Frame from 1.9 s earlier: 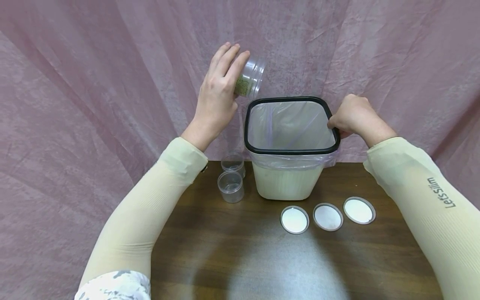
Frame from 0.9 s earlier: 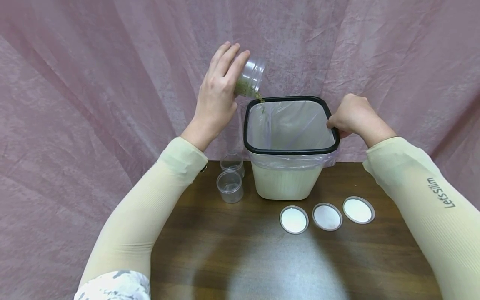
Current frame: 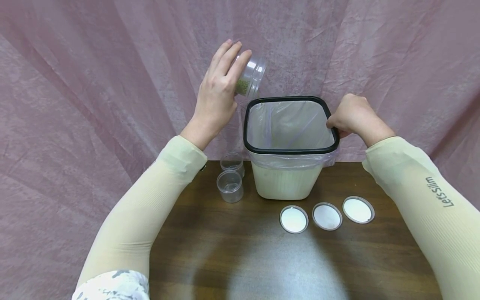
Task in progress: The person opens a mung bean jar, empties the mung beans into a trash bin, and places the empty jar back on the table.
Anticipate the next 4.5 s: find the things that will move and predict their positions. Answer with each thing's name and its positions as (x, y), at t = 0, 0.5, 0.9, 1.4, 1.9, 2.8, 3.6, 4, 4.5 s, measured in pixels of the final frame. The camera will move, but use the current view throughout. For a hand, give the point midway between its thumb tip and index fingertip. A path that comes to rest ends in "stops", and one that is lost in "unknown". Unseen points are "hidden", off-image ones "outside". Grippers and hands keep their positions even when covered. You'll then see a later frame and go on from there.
clear plastic jar: (248, 76) (250, 75) (251, 76) (252, 75) (253, 75) (253, 76) (261, 80) stops
left hand: (232, 70) (234, 69) (235, 68) (235, 68) (238, 67) (241, 63) (252, 66) stops

